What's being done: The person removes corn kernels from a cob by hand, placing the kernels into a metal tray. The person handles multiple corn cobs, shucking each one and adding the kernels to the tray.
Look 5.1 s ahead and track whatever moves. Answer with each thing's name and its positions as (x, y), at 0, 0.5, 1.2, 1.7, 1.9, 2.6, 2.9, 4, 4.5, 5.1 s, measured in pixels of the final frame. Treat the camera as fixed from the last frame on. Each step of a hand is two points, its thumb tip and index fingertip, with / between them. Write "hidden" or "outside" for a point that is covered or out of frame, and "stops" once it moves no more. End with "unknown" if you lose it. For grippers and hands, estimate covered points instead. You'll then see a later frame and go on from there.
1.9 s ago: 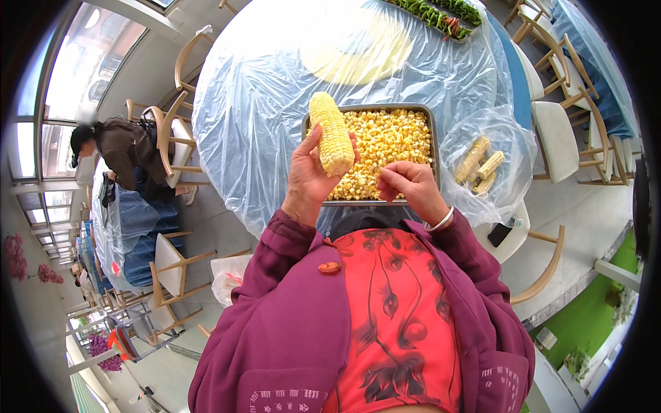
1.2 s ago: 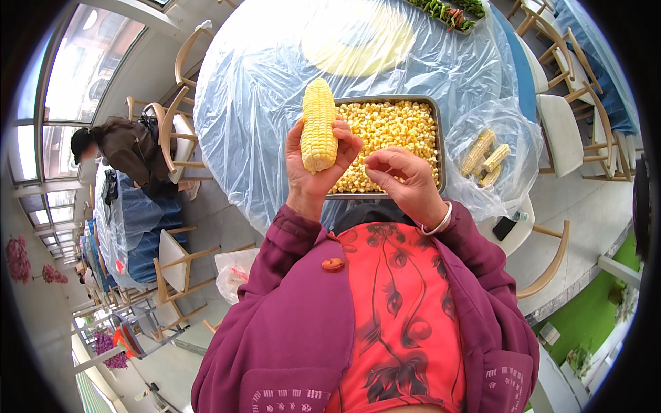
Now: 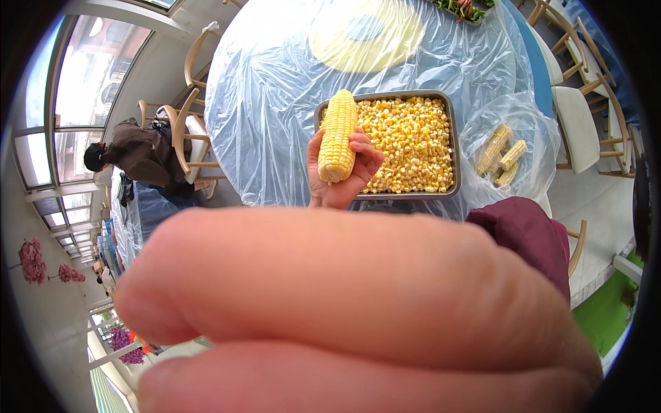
yellow ear of corn: (338, 136) (327, 128) (350, 133) (354, 134) (356, 134) (352, 132) (351, 131) (346, 130) (339, 128) (349, 130)
left hand: (326, 132)/(350, 129) (303, 126)/(342, 121) (340, 135)/(370, 127) (348, 132)/(371, 128) (349, 131)/(371, 127) (344, 132)/(371, 127) (345, 131)/(370, 124) (360, 133)/(361, 127) (365, 133)/(354, 125) (364, 132)/(362, 124)
right hand: (287, 281)/(242, 268) (361, 175)/(356, 157) (372, 173)/(372, 160) (375, 161)/(378, 157) (375, 161)/(378, 159) (378, 172)/(380, 149) (381, 169)/(382, 153) (388, 157)/(387, 154) (389, 153)/(392, 155) (460, 144)/(458, 144)

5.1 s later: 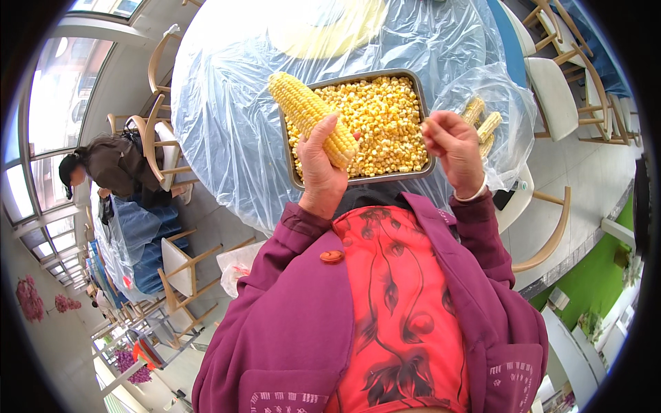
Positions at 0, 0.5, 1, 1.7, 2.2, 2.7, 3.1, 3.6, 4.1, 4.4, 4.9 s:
yellow ear of corn: (313, 119) (323, 124) (349, 132) (352, 132) (342, 130) (333, 129) (368, 124) (405, 113) (437, 111) (484, 109) (519, 124)
left hand: (329, 119)/(326, 110) (319, 122)/(341, 119) (343, 137)/(369, 132) (356, 144)/(365, 140) (336, 120)/(348, 121) (330, 120)/(338, 117) (375, 126)/(382, 125) (346, 124)/(360, 117) (398, 126)/(402, 114) (439, 112)/(443, 105) (473, 109)/(469, 112)
right hand: (431, 121)/(429, 121) (470, 121)/(469, 133) (363, 111)/(378, 121) (379, 127)/(388, 142) (475, 120)/(476, 113) (481, 107)/(481, 107) (398, 104)/(374, 109) (423, 94)/(404, 88) (449, 97)/(438, 90) (491, 98)/(493, 92) (535, 120)/(530, 109)

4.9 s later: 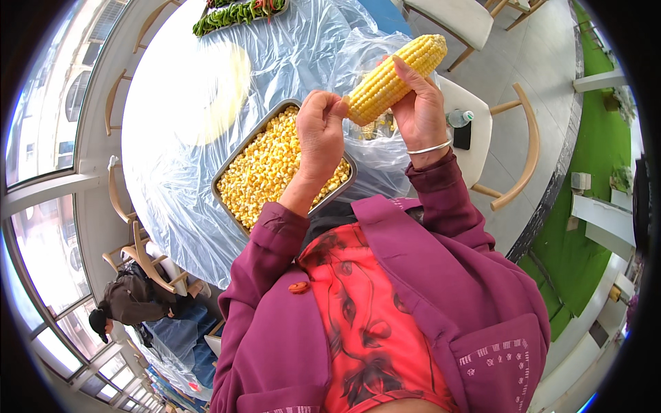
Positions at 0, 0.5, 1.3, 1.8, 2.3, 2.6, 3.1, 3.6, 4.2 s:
yellow ear of corn: (395, 80) (416, 76) (430, 76) (430, 83) (425, 88) (422, 94) (421, 99) (426, 95) (435, 94)
left hand: (341, 102)/(339, 107) (341, 89)/(356, 104) (369, 91)/(359, 102) (368, 87)/(375, 104) (378, 82)/(382, 101) (366, 89)/(374, 107) (359, 88)/(378, 110) (357, 88)/(382, 102) (353, 97)/(384, 100)
right hand: (403, 63)/(399, 54) (427, 63)/(425, 51) (443, 66)/(442, 55) (450, 70)/(441, 64) (443, 76)/(434, 68) (434, 83)/(431, 73) (435, 86)/(427, 77) (443, 82)/(432, 73) (458, 84)/(443, 73)

